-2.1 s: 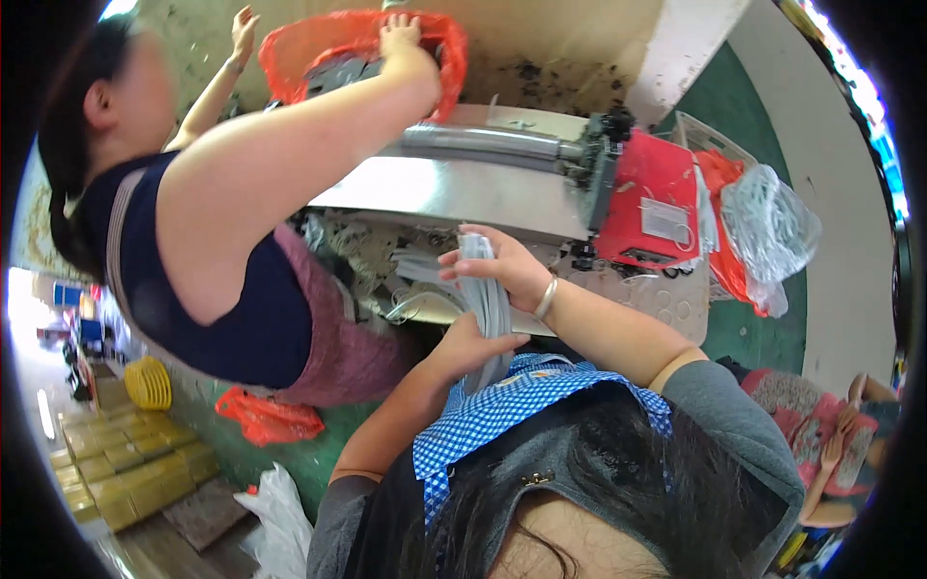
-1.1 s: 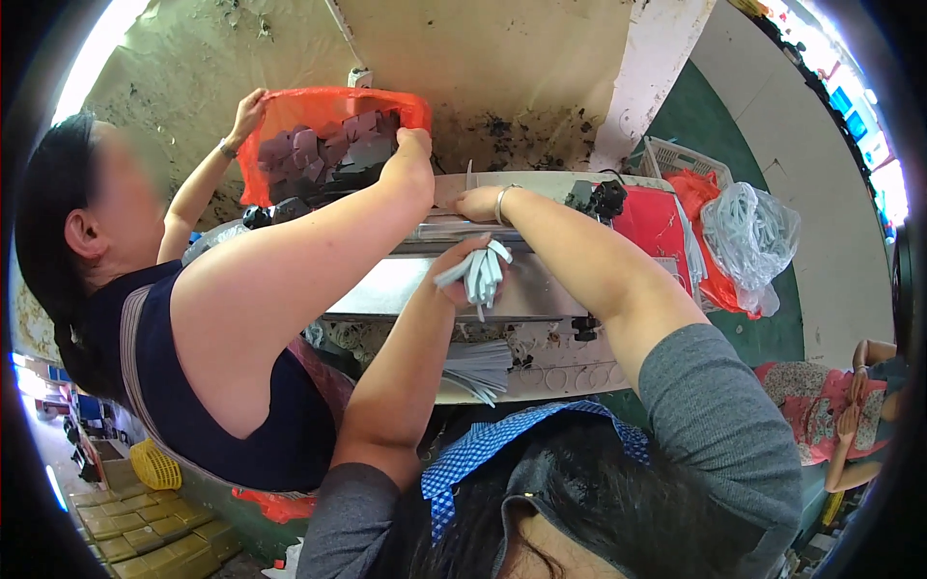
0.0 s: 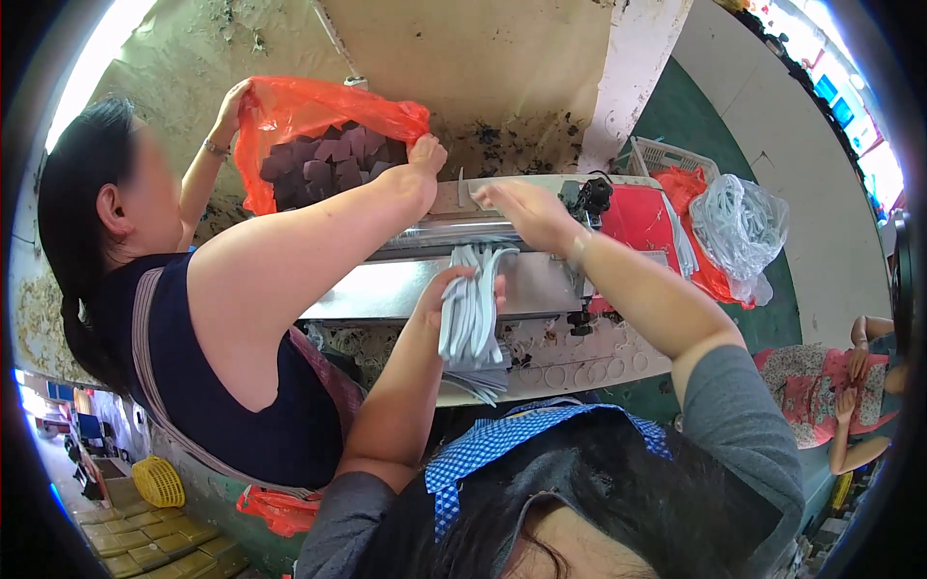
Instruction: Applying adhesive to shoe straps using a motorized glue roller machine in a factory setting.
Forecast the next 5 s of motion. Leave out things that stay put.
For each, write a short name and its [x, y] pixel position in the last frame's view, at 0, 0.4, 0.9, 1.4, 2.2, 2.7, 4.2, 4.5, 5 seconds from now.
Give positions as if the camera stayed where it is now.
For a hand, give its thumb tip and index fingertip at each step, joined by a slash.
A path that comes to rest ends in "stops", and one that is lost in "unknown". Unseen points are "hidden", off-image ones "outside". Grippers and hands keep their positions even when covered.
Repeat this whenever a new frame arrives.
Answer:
bundle of pale grey shoe straps: [469, 304] [474, 264] [526, 277] [589, 294] [785, 288] [761, 211] hidden hidden hidden
bundle of pale grey shoe straps: [478, 381] [478, 381] [478, 381] [478, 381] [478, 381] [478, 381] [478, 381] [478, 381] [452, 367]
left hand: [471, 268]/[498, 277] [458, 236]/[497, 244] [460, 275]/[501, 290] [545, 260]/[595, 263] [781, 270]/[792, 277] [764, 202]/[761, 201] [728, 315]/[731, 299] [532, 397]/[527, 401] [429, 379]/[416, 382]
right hand: [486, 209]/[478, 200] [430, 214]/[429, 218] [433, 219]/[428, 209] [585, 338]/[594, 301] [786, 299]/[791, 290] [767, 200]/[764, 198] [762, 220]/[760, 205] [761, 252]/[761, 240] [490, 384]/[478, 361]

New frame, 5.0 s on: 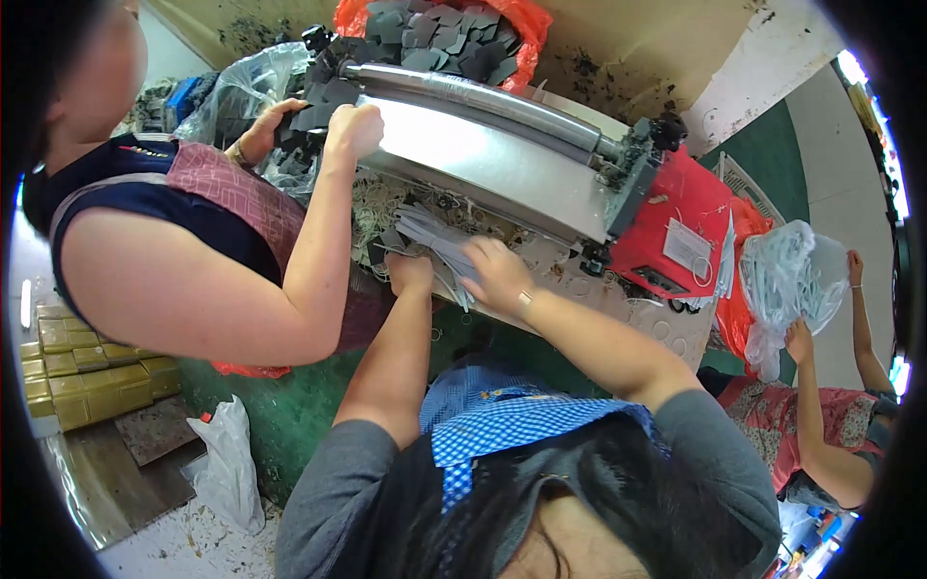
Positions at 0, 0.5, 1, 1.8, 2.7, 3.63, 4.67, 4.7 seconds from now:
bundle of pale grey shoe straps: [442, 249] [444, 269] [578, 312] [650, 334] [674, 347] [647, 326] [608, 335] [604, 335]
left hand: [416, 259]/[403, 257] [426, 273]/[438, 255] [492, 239]/[513, 252] [661, 329]/[654, 331] [691, 371]/[692, 347] [671, 361]/[667, 326] [641, 354]/[644, 335] [636, 356]/[640, 336]
right hand: [471, 283]/[471, 254] [454, 279]/[450, 254] [593, 327]/[583, 294] [637, 368]/[672, 338] [699, 380]/[711, 363] [699, 334]/[722, 325] [660, 342]/[654, 329] [655, 343]/[650, 329]

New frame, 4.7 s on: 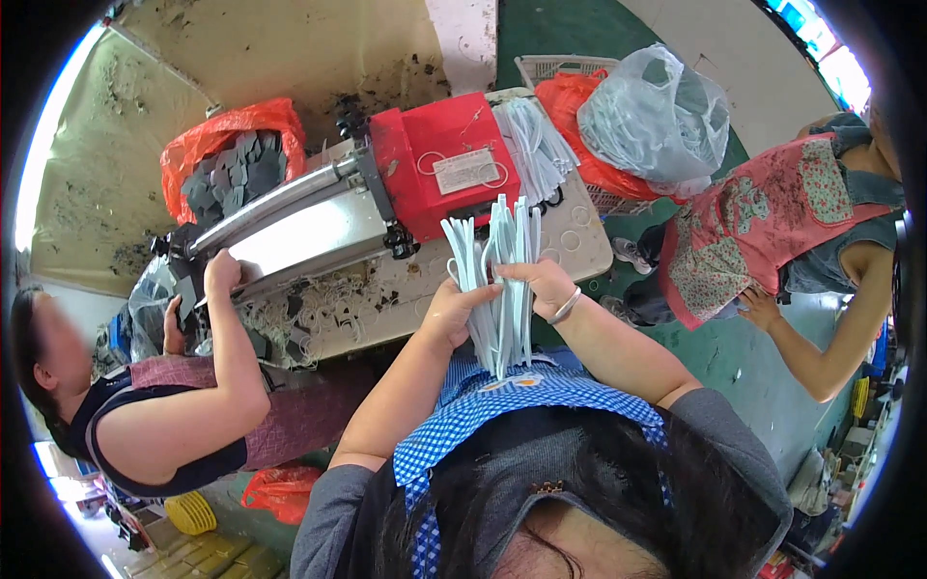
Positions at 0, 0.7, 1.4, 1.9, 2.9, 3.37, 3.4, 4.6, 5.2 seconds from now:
bundle of pale grey shoe straps: [475, 289] [358, 347] [329, 326] [333, 312] stops
bundle of pale grey shoe straps: [514, 278] [490, 274] [499, 287] [435, 306] [322, 241] [305, 202] [297, 203] [308, 214] [296, 174]
left hand: [496, 287]/[493, 269] [369, 341]/[375, 337] [323, 318]/[314, 325] [448, 297]/[452, 273] [308, 196]/[323, 200] [283, 223]/[339, 210] [281, 225]/[340, 209] [305, 186]/[320, 186] [283, 227]/[325, 230]
right hand: [503, 264]/[496, 257] [476, 267]/[474, 264] [490, 276]/[492, 272] [454, 325]/[426, 289] [290, 182]/[308, 183] [288, 187]/[300, 178] [287, 194]/[298, 185] [292, 190]/[309, 193] [291, 185]/[304, 177]

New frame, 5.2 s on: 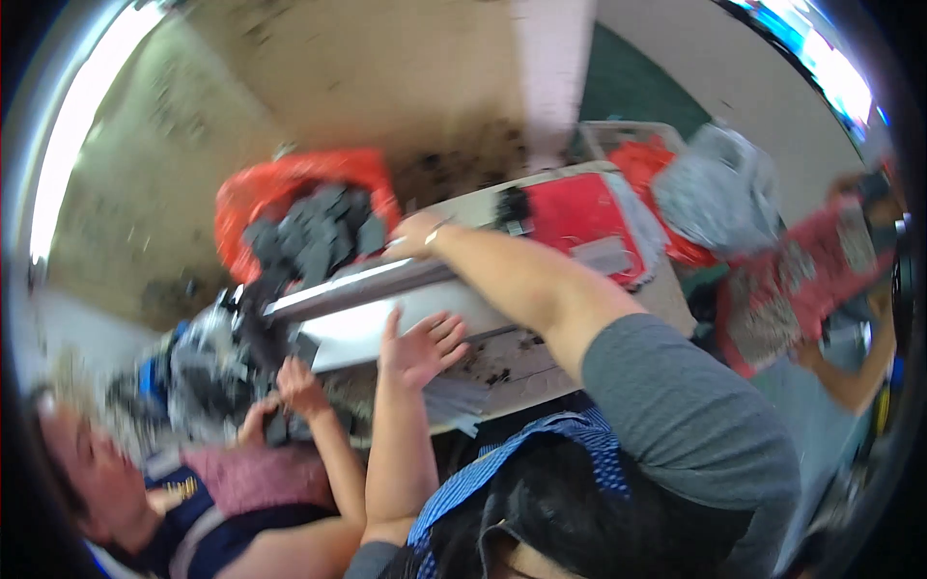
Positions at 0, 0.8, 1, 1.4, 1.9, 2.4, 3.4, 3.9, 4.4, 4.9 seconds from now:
bundle of pale grey shoe straps: [395, 243] [694, 306] [726, 290] [765, 203] [749, 180] [722, 163] [704, 160] [716, 163] stops
left hand: [397, 305]/[449, 312] [666, 282]/[695, 292] [716, 260]/[737, 272] [763, 193]/[768, 199] [732, 160]/[740, 163] [719, 163]/[711, 152] [706, 176]/[697, 172] [713, 173]/[701, 159] [725, 157]/[719, 152] [703, 153]/[699, 149]
right hand: [394, 256]/[403, 247] [679, 315]/[691, 300] [708, 289]/[718, 276] [771, 195]/[774, 191] [753, 161]/[753, 165] [733, 164]/[726, 159] [714, 172]/[713, 166] [732, 172]/[733, 167] [729, 172]/[726, 163] [736, 167]/[733, 170]

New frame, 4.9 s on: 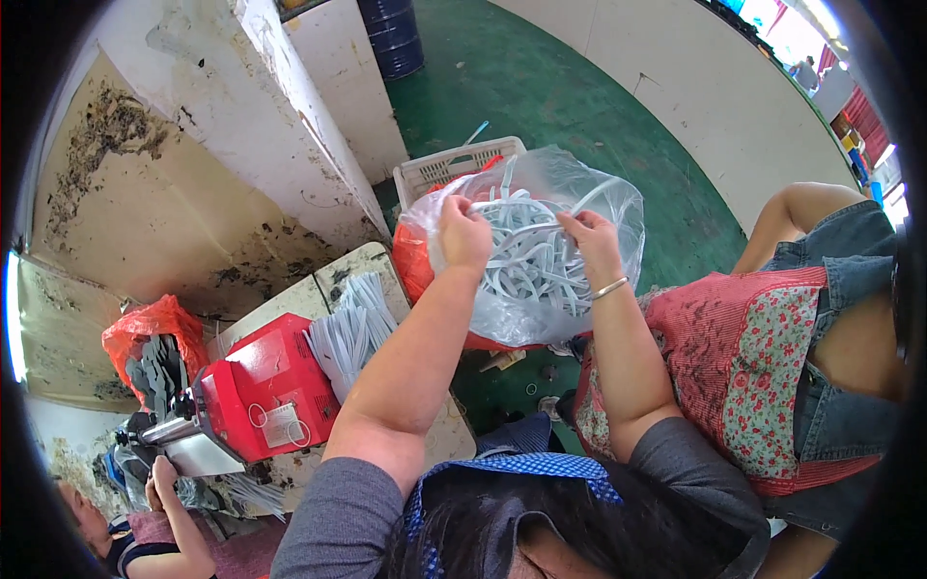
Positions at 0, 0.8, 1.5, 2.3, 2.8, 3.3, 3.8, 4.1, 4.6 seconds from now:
bundle of pale grey shoe straps: [258, 494] [258, 494] [258, 494] [258, 494] [258, 494] [258, 476] [254, 491] [251, 523] [258, 522]
left hand: [484, 216]/[480, 208] [532, 240]/[532, 230] [547, 225]/[550, 225] [495, 203]/[491, 207] [418, 430]/[407, 410] [279, 465]/[261, 488] [264, 488]/[255, 488] [269, 532]/[260, 513] [289, 550]/[288, 531]
right hand: [564, 215]/[563, 218] [541, 218]/[543, 211] [566, 218]/[565, 214] [614, 197]/[615, 195] [602, 227]/[607, 213] [451, 399]/[463, 384] [339, 496]/[334, 483] [299, 545]/[300, 514] [248, 507]/[252, 501]

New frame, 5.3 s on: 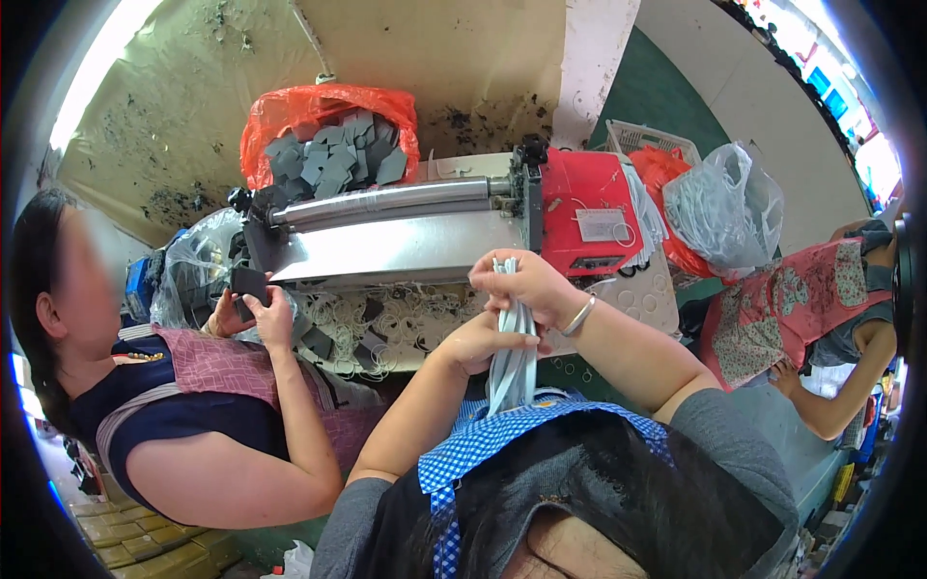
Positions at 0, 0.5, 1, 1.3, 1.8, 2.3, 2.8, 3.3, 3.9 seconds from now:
bundle of pale grey shoe straps: [511, 330] [455, 264] [444, 225] [424, 199] [444, 259] [444, 204] [420, 171] [597, 278] [782, 225]
left hand: [533, 336]/[538, 318] [459, 222]/[467, 228] [443, 207]/[468, 216] [407, 212]/[469, 215] [444, 233]/[464, 239] [432, 193]/[456, 198] [423, 209]/[477, 227] [570, 213]/[618, 227] [763, 206]/[769, 219]
right hand: [480, 276]/[479, 267] [428, 169]/[443, 170] [414, 185]/[426, 188] [419, 199]/[428, 192] [451, 267]/[441, 237] [408, 185]/[417, 190] [414, 182]/[427, 179] [587, 296]/[592, 274] [774, 219]/[781, 217]

